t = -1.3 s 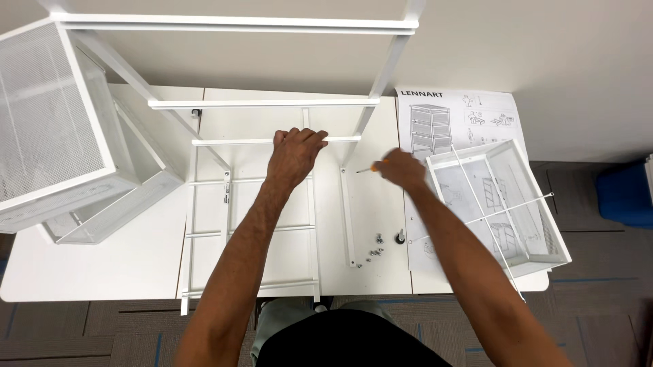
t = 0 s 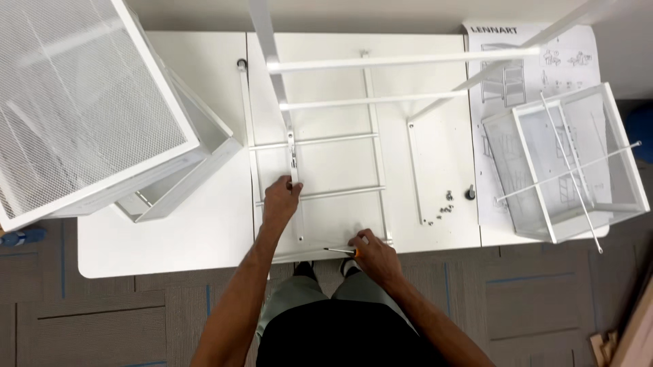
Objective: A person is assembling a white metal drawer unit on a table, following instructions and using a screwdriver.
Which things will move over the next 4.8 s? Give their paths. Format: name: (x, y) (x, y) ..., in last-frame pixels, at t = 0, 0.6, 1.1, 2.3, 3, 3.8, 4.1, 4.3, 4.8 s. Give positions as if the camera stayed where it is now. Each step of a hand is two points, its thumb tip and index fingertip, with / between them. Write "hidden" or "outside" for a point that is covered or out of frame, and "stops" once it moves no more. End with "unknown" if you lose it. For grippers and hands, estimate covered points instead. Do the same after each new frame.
orange-handled screwdriver: (349, 251) (391, 231) (389, 241) (426, 294) (409, 305) (423, 313) (429, 314) (432, 315) (454, 318)
white ladder-like side frame with caster: (316, 165) (316, 165) (326, 176) (345, 228) (332, 241) (336, 249) (339, 251) stops
white side frame with two attached crossbars: (393, 76) (375, 99) (371, 94) (380, 84) (373, 58) (368, 62) (369, 65) (371, 67) (368, 71)
left hand: (298, 183)/(290, 181) (303, 203)/(293, 201) (295, 207)/(288, 197) (282, 188)/(281, 177) (287, 171)/(285, 160) (295, 173)/(286, 161) (294, 179)/(286, 163) (295, 184)/(286, 166) (227, 270)/(260, 241)
right hand: (356, 255)/(353, 245) (385, 234)/(395, 234) (392, 252)/(399, 247) (413, 296)/(406, 288) (397, 305)/(396, 315) (408, 313)/(403, 299) (413, 315)/(408, 299) (415, 317)/(408, 301) (433, 329)/(424, 315)

